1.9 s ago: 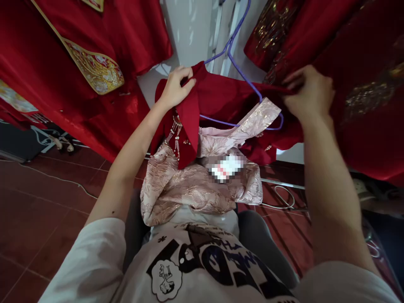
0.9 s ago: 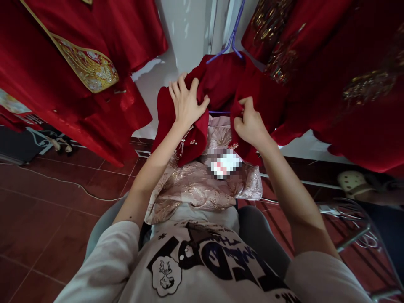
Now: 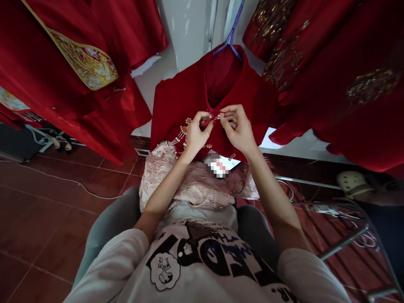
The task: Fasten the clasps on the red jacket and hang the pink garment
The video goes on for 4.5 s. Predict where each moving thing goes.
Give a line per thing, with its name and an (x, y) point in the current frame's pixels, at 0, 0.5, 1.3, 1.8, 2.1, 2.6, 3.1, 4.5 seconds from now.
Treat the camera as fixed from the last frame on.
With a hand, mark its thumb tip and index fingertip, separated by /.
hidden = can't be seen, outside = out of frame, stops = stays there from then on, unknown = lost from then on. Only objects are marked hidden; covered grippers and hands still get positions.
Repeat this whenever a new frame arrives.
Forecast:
left hand: (209, 121)/(212, 117) (213, 122)/(217, 120) (218, 116)/(219, 116) (220, 121)/(221, 114) (225, 140)/(222, 132) (223, 150)/(221, 147) (219, 154)/(219, 141) (191, 130)/(190, 124)
right hand: (220, 119)/(220, 110) (221, 113)/(219, 106) (216, 118)/(220, 103) (216, 115)/(224, 97) (225, 137)/(230, 122) (224, 147)/(227, 138) (215, 148)/(224, 135) (196, 124)/(200, 113)

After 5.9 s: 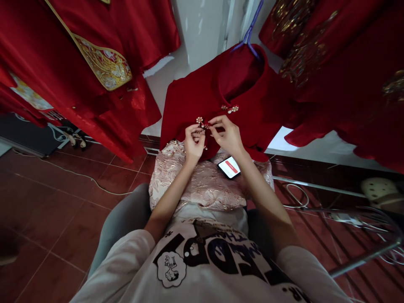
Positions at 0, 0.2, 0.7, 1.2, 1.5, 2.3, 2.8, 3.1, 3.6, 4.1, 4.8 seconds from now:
left hand: (203, 131)/(199, 126) (208, 148)/(207, 142) (202, 150)/(207, 146) (207, 151)/(208, 148) stops
right hand: (212, 129)/(210, 125) (225, 138)/(222, 137) (229, 149)/(234, 145) (231, 147)/(231, 144) (214, 150)/(217, 149) (211, 148)/(211, 149) (211, 149)/(209, 148) (216, 139)/(215, 140) (213, 153)/(211, 149) (211, 151)/(211, 145) (212, 149)/(210, 147)

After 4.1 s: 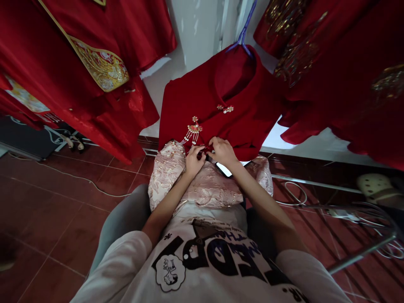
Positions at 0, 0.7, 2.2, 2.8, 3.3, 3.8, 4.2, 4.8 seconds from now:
left hand: (202, 154)/(206, 147) (203, 152)/(206, 147) (207, 151)/(205, 150) (205, 141)/(205, 143) (198, 119)/(201, 119) (203, 120)/(202, 125) (228, 107)/(222, 112) (228, 111)/(230, 108)
right hand: (210, 151)/(209, 145) (211, 148)/(208, 147) (210, 150)/(208, 148) (216, 152)/(214, 149) (222, 150)/(221, 148) (228, 147)/(228, 144) (253, 139)/(254, 133) (290, 131)/(297, 125)

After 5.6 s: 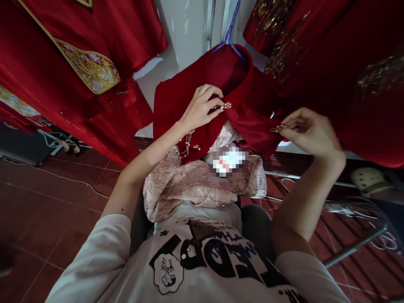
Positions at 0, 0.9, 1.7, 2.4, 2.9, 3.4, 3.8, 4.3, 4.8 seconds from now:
red jacket with floral clasps: (218, 102) (218, 102) (223, 89) (218, 87) (213, 104) (214, 123) (170, 139) stops
pink brocade garment: (203, 177) (203, 177) (203, 177) (203, 177) (203, 177) (203, 177) (199, 165) (199, 164) (201, 167)
purple wire hanger: (227, 46) (227, 46) (227, 46) (227, 46) (227, 46) (227, 46) (224, 72) (223, 71) (226, 75)
left hand: (211, 98)/(209, 98) (204, 94)/(211, 91) (174, 89)/(166, 67) (166, 82)/(164, 76) unknown
right hand: (276, 131)/(283, 125) (250, 115)/(254, 110) (246, 99)/(266, 87) (244, 90)/(264, 78) (273, 71)/(271, 91) (266, 108)/(267, 111) (265, 85)/(259, 85) (281, 91)/(267, 91) (283, 110)/(269, 113)

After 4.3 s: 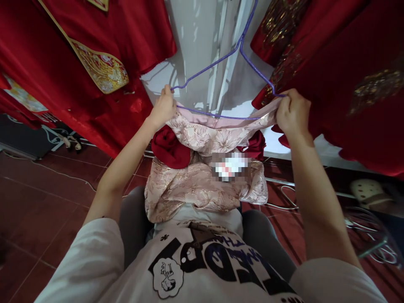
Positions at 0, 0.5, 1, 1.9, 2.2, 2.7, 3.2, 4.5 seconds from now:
purple wire hanger: (231, 77) (234, 81) (234, 81) (227, 86) (227, 83) (229, 81) (229, 82) (228, 79)
left hand: (182, 101)/(178, 93) (185, 119)/(188, 121) (219, 121)/(231, 110) (221, 130)/(220, 128) (228, 125)/(229, 124) (211, 129)/(222, 113) (163, 106)/(157, 98) (165, 96)/(162, 94)
right hand: (287, 100)/(273, 99) (288, 118)/(274, 120) (288, 128)/(281, 129) (299, 111)/(284, 111) (278, 80)/(268, 80) (274, 81)/(267, 84) (273, 83)/(268, 86) (269, 86)/(264, 87)

